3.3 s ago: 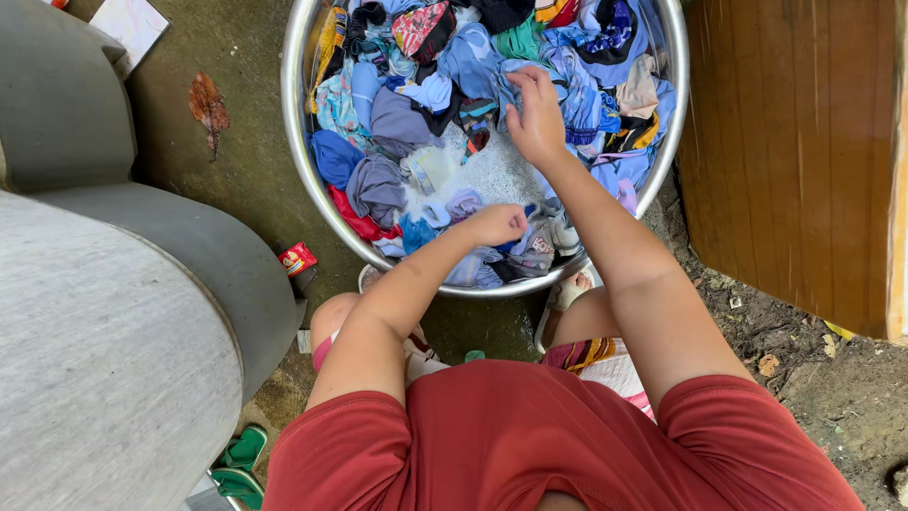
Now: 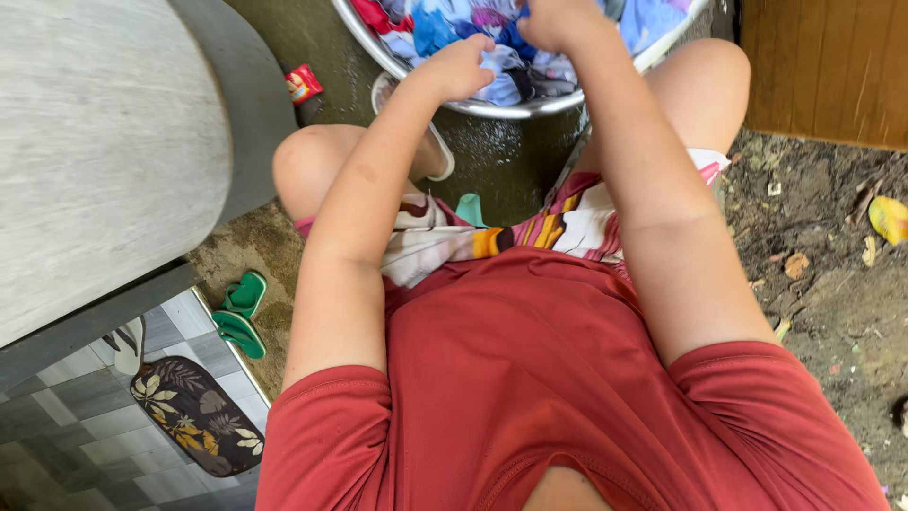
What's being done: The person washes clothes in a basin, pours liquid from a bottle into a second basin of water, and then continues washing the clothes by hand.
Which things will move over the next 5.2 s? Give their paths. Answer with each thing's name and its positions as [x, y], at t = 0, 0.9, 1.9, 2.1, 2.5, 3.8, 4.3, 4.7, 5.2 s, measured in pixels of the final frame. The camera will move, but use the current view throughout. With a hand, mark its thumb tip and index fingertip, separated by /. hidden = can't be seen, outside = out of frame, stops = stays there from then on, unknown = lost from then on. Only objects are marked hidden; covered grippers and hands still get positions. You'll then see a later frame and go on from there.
light blue underwear with black waistband: [499, 78] [482, 110] [478, 136] [476, 138] [499, 123] outside [529, 48] [520, 88] outside
left hand: [489, 78]/[488, 48] [513, 186]/[506, 187] [477, 225]/[470, 216] [479, 219]/[473, 209] [498, 170]/[491, 164] outside [501, 79]/[527, 19] [505, 104]/[516, 86] outside
right hand: [523, 29]/[525, 18] [516, 114]/[520, 96] [507, 132]/[511, 116] [505, 135]/[506, 116] [508, 115]/[507, 101] outside [538, 78]/[531, 15] [523, 92]/[532, 67] outside

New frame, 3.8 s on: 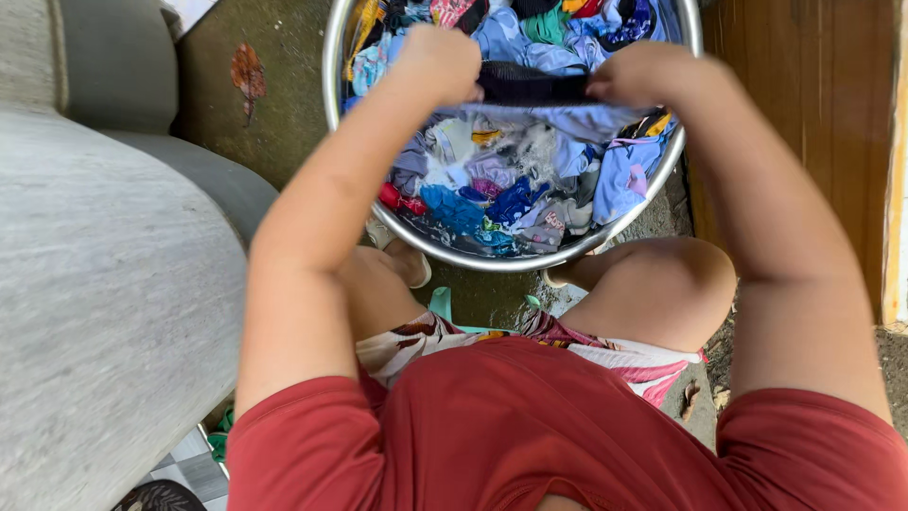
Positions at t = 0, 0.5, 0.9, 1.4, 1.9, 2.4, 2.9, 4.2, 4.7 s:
light blue underwear with black waistband: [542, 99] [510, 162] [503, 191] [540, 76] [514, 148] [505, 167] [507, 56] [481, 110] [462, 41]
left hand: [475, 91]/[460, 79] [487, 183]/[507, 137] [491, 202]/[499, 187] [504, 50]/[487, 33] [505, 176]/[511, 156] [495, 189]/[490, 169] [513, 110]/[486, 59] [485, 81]/[498, 96] [416, 41]/[444, 49]
right hand: [595, 98]/[589, 79] [519, 182]/[511, 135] [506, 193]/[513, 173] [603, 39]/[617, 33] [518, 181]/[527, 148] [517, 178]/[524, 169] [528, 43]/[532, 20] [472, 120]/[480, 111] outside

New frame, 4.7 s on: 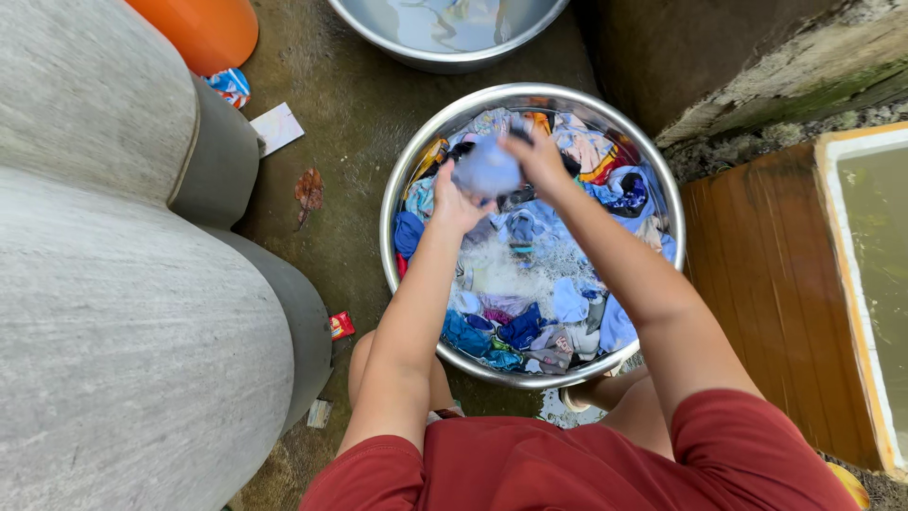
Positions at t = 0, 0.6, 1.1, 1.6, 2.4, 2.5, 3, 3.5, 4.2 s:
blue underwear with green trim: [529, 227] [529, 227] [526, 207] [530, 219] [556, 186] [538, 195] [528, 265] [539, 255] [540, 227]
left hand: [452, 162]/[472, 170] [456, 175]/[458, 170] [497, 237]/[495, 205] [525, 247]/[517, 233] [498, 212]/[486, 197] [479, 216]/[471, 201] [500, 304]/[509, 283] [527, 250]/[530, 230] [502, 285]/[511, 247]
right hand: [501, 141]/[504, 130] [516, 101]/[517, 93] [542, 235]/[549, 227] [537, 232]/[543, 217] [610, 157]/[609, 161] [592, 167]/[596, 171] [523, 299]/[527, 294] [529, 240]/[534, 232] [533, 270]/[534, 252]

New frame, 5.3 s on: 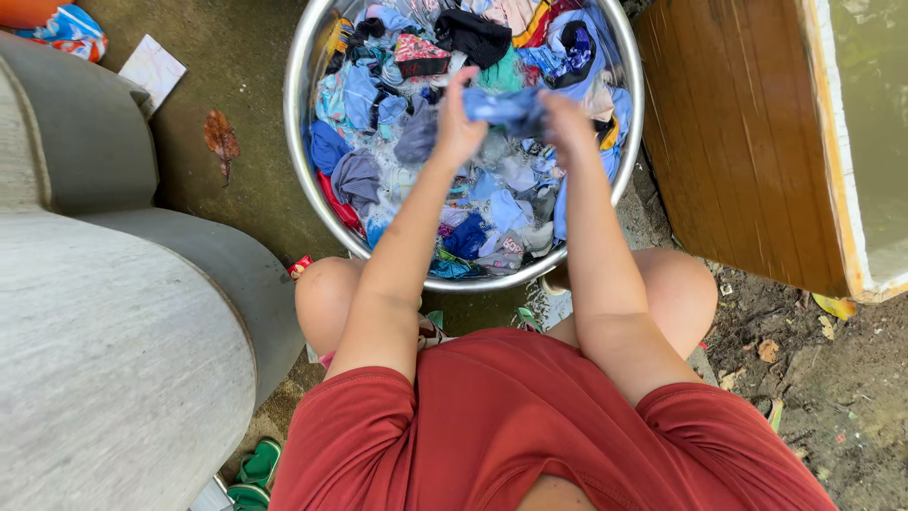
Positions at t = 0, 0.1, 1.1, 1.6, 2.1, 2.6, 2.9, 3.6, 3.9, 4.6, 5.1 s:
blue underwear with green trim: [504, 111] [506, 118] [451, 115] [413, 115] [387, 82] hidden hidden hidden hidden hidden hidden
gray-purple underwear with black waistband: [417, 138] [417, 138] [417, 138] [417, 138] [417, 138] [417, 138] [417, 138] [471, 158] [465, 128] [456, 128] [486, 147]
left hand: [484, 120]/[478, 78] [502, 133]/[506, 86] [451, 85]/[444, 86] [415, 79]/[433, 83] [338, 51]/[379, 52] [331, 57]/[346, 52] [405, 91]/[402, 79] [485, 142]/[481, 138] [460, 94]/[459, 89] [455, 173]/[451, 143] [478, 157]/[479, 134]
right hand: [548, 89]/[547, 98] [521, 100]/[513, 112] [457, 72]/[446, 81] [396, 115]/[410, 105] [384, 56]/[385, 31] unknown

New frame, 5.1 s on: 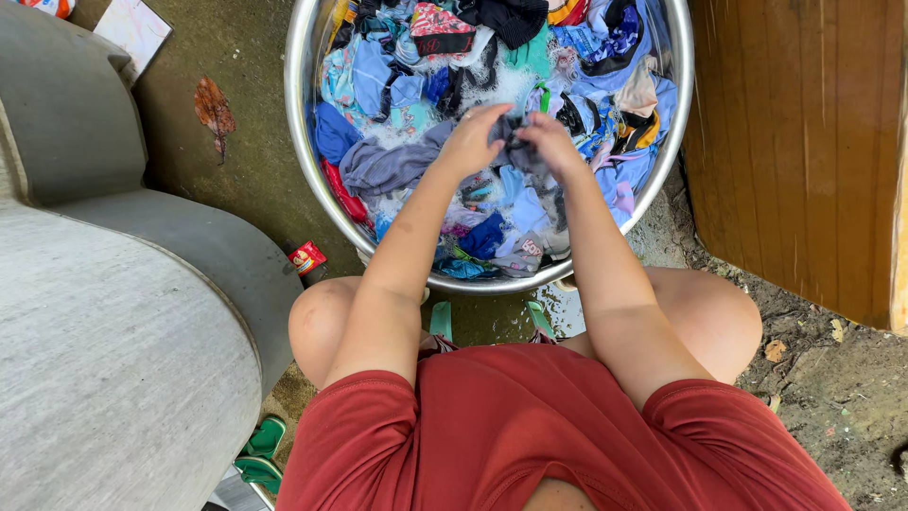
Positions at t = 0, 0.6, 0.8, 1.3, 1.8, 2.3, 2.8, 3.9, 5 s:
gray-purple underwear with black waistband: [511, 142] [564, 97] [521, 104] [507, 131] [516, 126] [528, 120] [518, 85] [474, 121] [471, 124]
left hand: [496, 144]/[500, 117] [523, 139]/[518, 139] [481, 112]/[496, 91] [487, 165]/[497, 116] [487, 173]/[486, 161] [478, 159]/[478, 136] [551, 73]/outside [455, 60]/[472, 53] [480, 71]/[494, 82]
right hand: [522, 136]/[520, 135] [620, 37]/[621, 32] [568, 98]/[562, 82] [520, 156]/[525, 122] [506, 169]/[508, 151] [555, 100]/[559, 84] [512, 45]/[525, 28] [510, 46]/[473, 61] [455, 114]/[479, 106]

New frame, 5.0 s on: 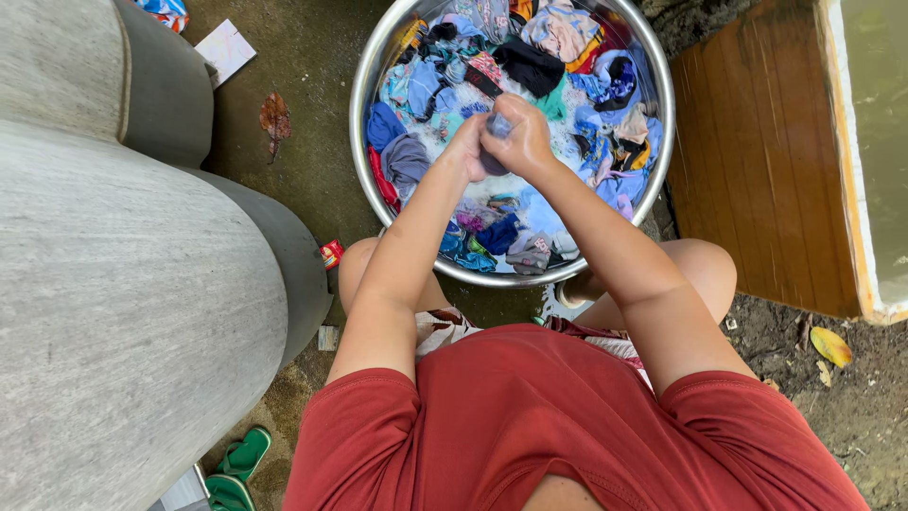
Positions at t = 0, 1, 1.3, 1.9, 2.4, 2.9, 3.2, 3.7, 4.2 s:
pale gray underwear with lime waistband: hidden hidden hidden [504, 174] [518, 146] [519, 146] [539, 135] [516, 155] [478, 210]
left hand: [501, 115]/[511, 124] [438, 100]/[432, 94] [451, 170]/[446, 155] [505, 156]/[489, 152] [487, 140]/[476, 126] [478, 129]/[477, 119] [478, 132]/[484, 125] [507, 169]/[531, 158] [493, 220]/[498, 212]
right hand: [485, 127]/[504, 122] [516, 15]/[512, 14] [507, 137]/[507, 130] [509, 182]/[507, 169] [531, 121]/[542, 112] [564, 132]/[565, 102] [601, 116]/[607, 101] [535, 167]/[539, 145] [499, 207]/[504, 195]

